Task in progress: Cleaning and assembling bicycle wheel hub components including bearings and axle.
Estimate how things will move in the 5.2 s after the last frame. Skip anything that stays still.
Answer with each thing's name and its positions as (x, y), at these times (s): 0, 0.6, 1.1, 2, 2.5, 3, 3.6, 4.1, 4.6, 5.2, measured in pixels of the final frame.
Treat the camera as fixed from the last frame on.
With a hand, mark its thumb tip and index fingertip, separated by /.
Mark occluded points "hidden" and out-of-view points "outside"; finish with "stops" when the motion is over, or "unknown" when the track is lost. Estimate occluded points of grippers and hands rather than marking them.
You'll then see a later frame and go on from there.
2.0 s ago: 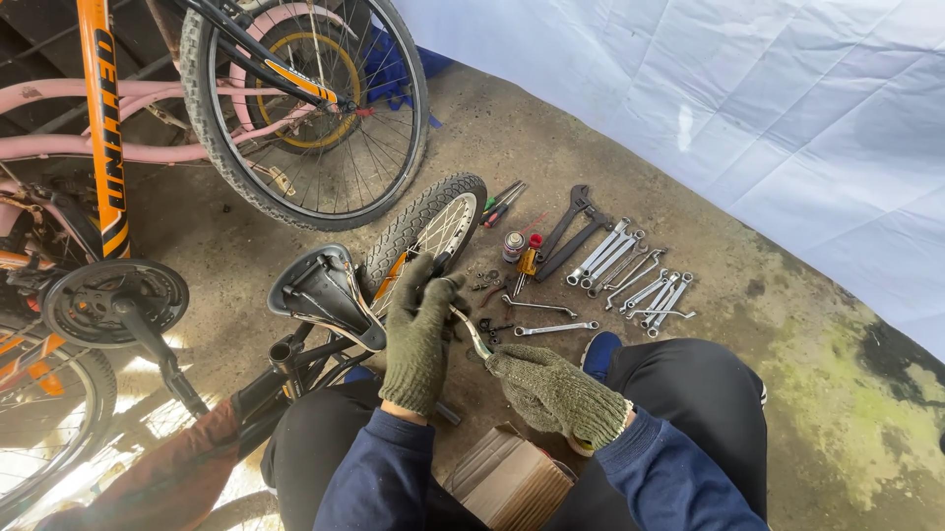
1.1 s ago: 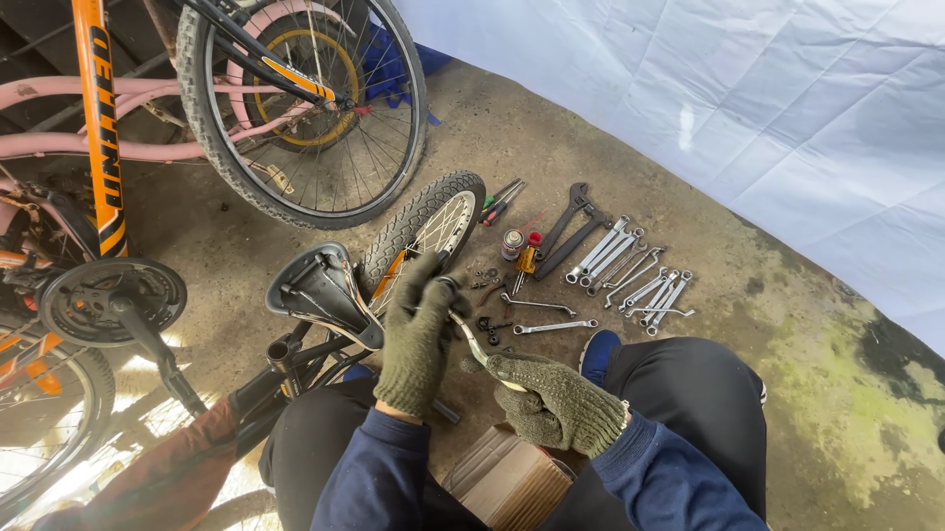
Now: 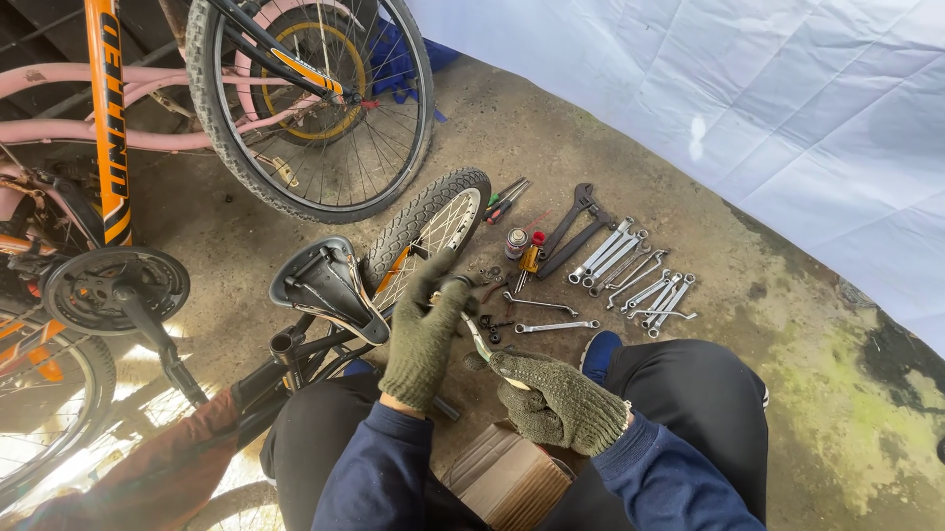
metal wheel hub: (456, 289) (433, 282) (441, 286) (459, 290) (479, 298) (444, 368) (437, 366) (428, 360) (386, 335) (388, 319)
green and white toothbrush: (481, 347) (476, 347) (480, 348) (489, 353) (505, 349) (483, 393) (474, 395) (474, 384) (438, 363) (441, 349)
left hand: (460, 292)/(449, 257) (422, 276)/(415, 250) (438, 281)/(428, 252) (459, 285)/(452, 253) (480, 298)/(469, 266) (426, 360)/(436, 329) (417, 400)/(425, 343) (416, 372)/(420, 344) (375, 351)/(375, 318) (376, 337)/(373, 297)
right hand: (510, 363)/(484, 369) (503, 373)/(487, 372) (505, 367)/(504, 377) (516, 363)/(480, 376) (521, 389)/(514, 352) (499, 409)/(494, 373) (496, 419)/(488, 385) (496, 409)/(483, 379) (466, 391)/(451, 354) (465, 391)/(450, 339)

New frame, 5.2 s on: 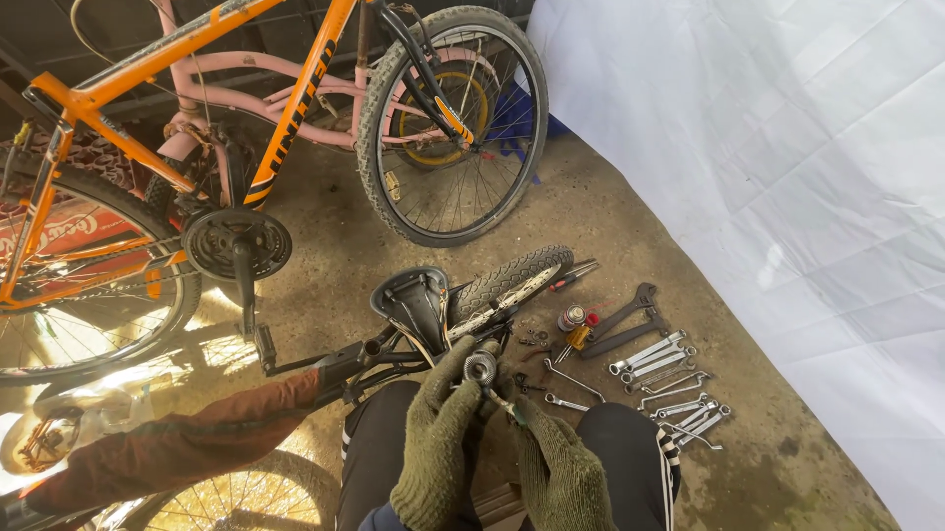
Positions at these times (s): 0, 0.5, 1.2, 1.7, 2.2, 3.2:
metal wheel hub: (480, 369) (532, 376) (586, 382) (584, 379) (576, 376) (586, 389)
green and white toothbrush: (506, 406) (552, 412) (592, 423) (589, 422) stops
left hand: (472, 384)/(468, 343) (531, 392)/(516, 348) (580, 409)/(565, 347) (582, 402)/(564, 347) (577, 401)/(559, 343) (581, 410)/(566, 353)
right hand: (516, 450)/(519, 400) (553, 455)/(561, 407) (587, 456)/(597, 417) (586, 464)/(599, 417) (576, 472)/(589, 427) (570, 468)/(595, 412)

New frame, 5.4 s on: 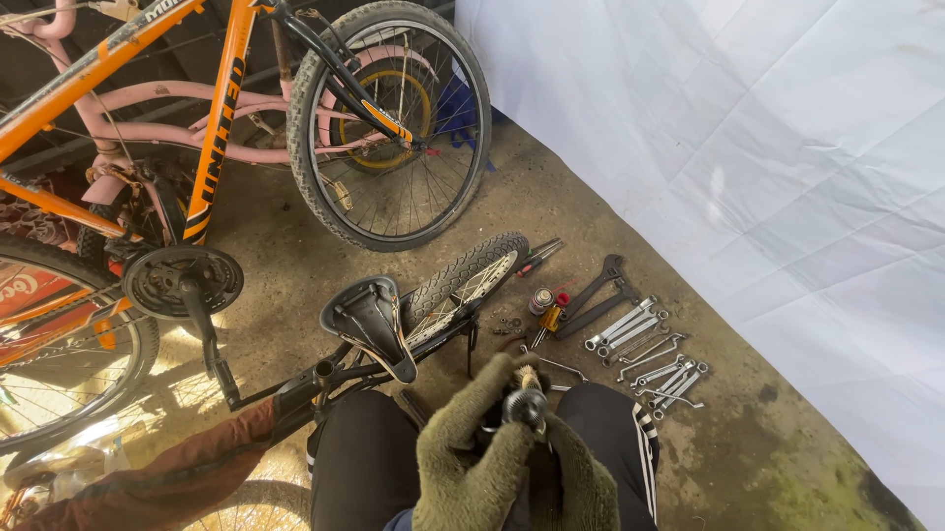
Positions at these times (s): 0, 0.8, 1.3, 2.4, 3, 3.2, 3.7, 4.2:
metal wheel hub: (524, 407) (521, 400) (494, 388) (495, 403) (454, 368) (473, 370) (475, 377) (471, 381)
green and white toothbrush: hidden hidden (527, 434) (555, 424) (617, 393) (542, 416) (520, 422) (510, 434)
left hand: (531, 421)/(509, 358) (526, 431)/(498, 368) (498, 414)/(473, 351) (493, 426)/(472, 358) (437, 384)/(444, 329) (457, 386)/(463, 339) (470, 388)/(471, 349) (473, 387)/(472, 351)

